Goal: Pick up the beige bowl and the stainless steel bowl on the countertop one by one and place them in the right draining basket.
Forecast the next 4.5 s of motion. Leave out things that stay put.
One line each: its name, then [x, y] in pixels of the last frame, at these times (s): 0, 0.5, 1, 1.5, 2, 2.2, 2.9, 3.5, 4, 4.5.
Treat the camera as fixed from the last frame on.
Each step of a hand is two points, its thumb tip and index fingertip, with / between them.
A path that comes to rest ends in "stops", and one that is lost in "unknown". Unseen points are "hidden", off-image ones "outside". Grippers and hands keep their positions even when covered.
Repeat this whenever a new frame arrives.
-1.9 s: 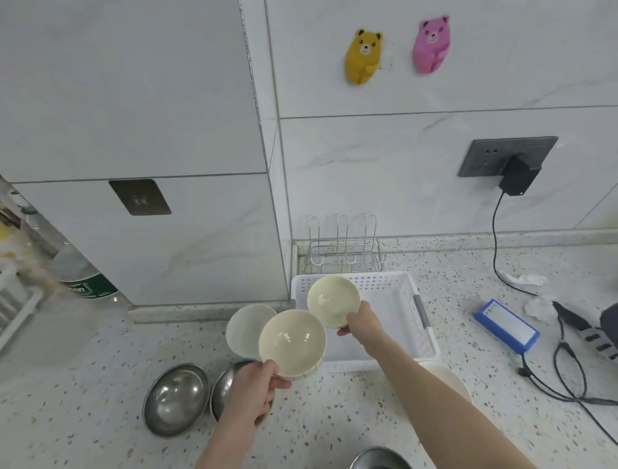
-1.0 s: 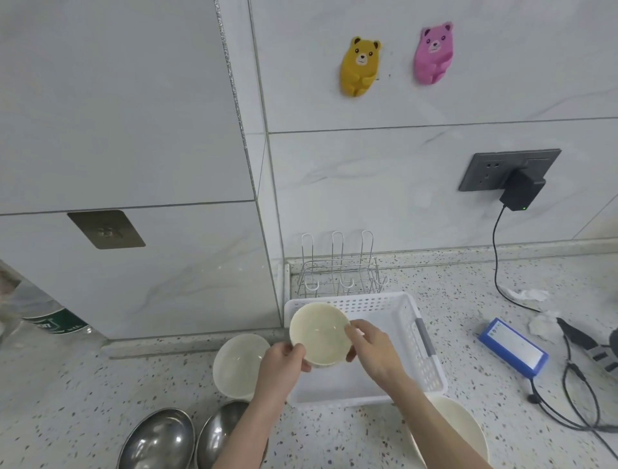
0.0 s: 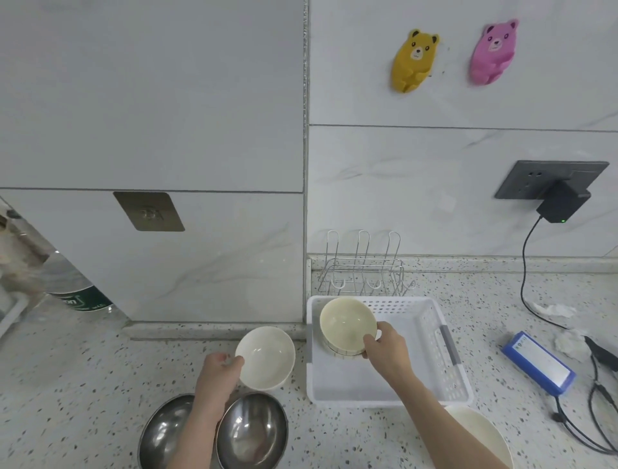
off-white ceramic bowl: [265, 358] [266, 358] [259, 354] [312, 386] [372, 383] [418, 383] [408, 335] [405, 343] stops
off-white ceramic bowl: [478, 438] [478, 438] [478, 438] [470, 448] [547, 416] [528, 395] [486, 351] [422, 321] [413, 325] [413, 326]
left hand: [241, 359]/[231, 360] [236, 369]/[234, 371] [242, 379]/[242, 380] [289, 408]/[293, 415] [340, 400]/[346, 405] [381, 389]/[387, 392] [389, 358]/[389, 354] [393, 364]/[394, 357] [371, 427]/[372, 412] outside
right hand: [370, 339]/[370, 330] [380, 343]/[389, 330] [488, 460]/[496, 435] outside [578, 462]/[565, 442] [560, 435]/[546, 420] [512, 378]/[502, 370] [444, 340]/[439, 340] [435, 347]/[435, 332] [366, 412]/[356, 406]

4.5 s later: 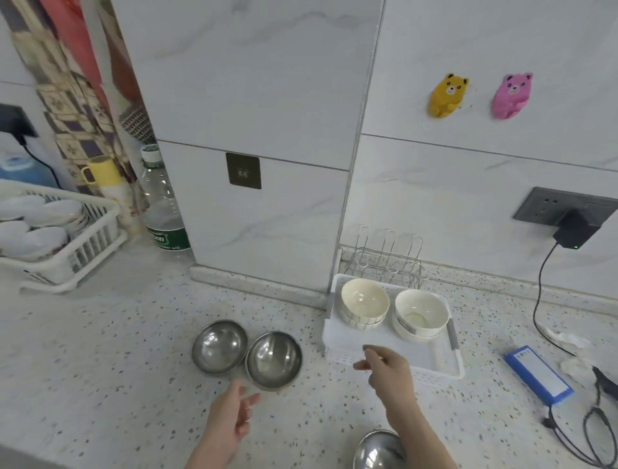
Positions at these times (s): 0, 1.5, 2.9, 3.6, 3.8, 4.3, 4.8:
stainless steel bowl: [219, 347] [258, 325] [335, 325] [332, 330] [334, 333] [361, 336] [365, 338]
stainless steel bowl: [273, 360] [341, 338] [438, 353] [421, 350] [424, 354] stops
left hand: [245, 380]/[251, 392] [246, 340]/[250, 340] [323, 340]/[326, 341] [318, 342]/[321, 344] [321, 343]/[324, 347] [344, 331]/[343, 344] [369, 329]/[347, 295]
right hand: [369, 352]/[362, 348] [354, 368]/[366, 350] [461, 334]/[461, 348] [440, 344]/[439, 344] [449, 343]/[447, 340] [376, 352]/[377, 337] [382, 335]/[386, 338]

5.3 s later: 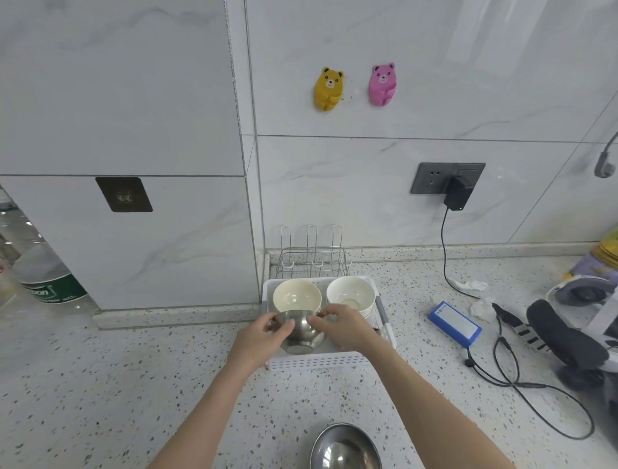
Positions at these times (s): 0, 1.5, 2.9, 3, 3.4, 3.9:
stainless steel bowl: [345, 450] outside [299, 349] [297, 339] [301, 299] [300, 304]
left hand: [293, 318]/[281, 309] outside/[326, 464] [271, 340]/[279, 358] [267, 323]/[273, 330] [285, 283]/[288, 298] [288, 292]/[287, 307]
right hand: [308, 317]/[318, 325] [382, 420]/[372, 403] [314, 360]/[319, 327] [313, 348]/[321, 320] [314, 290]/[322, 298] [308, 293]/[317, 309]

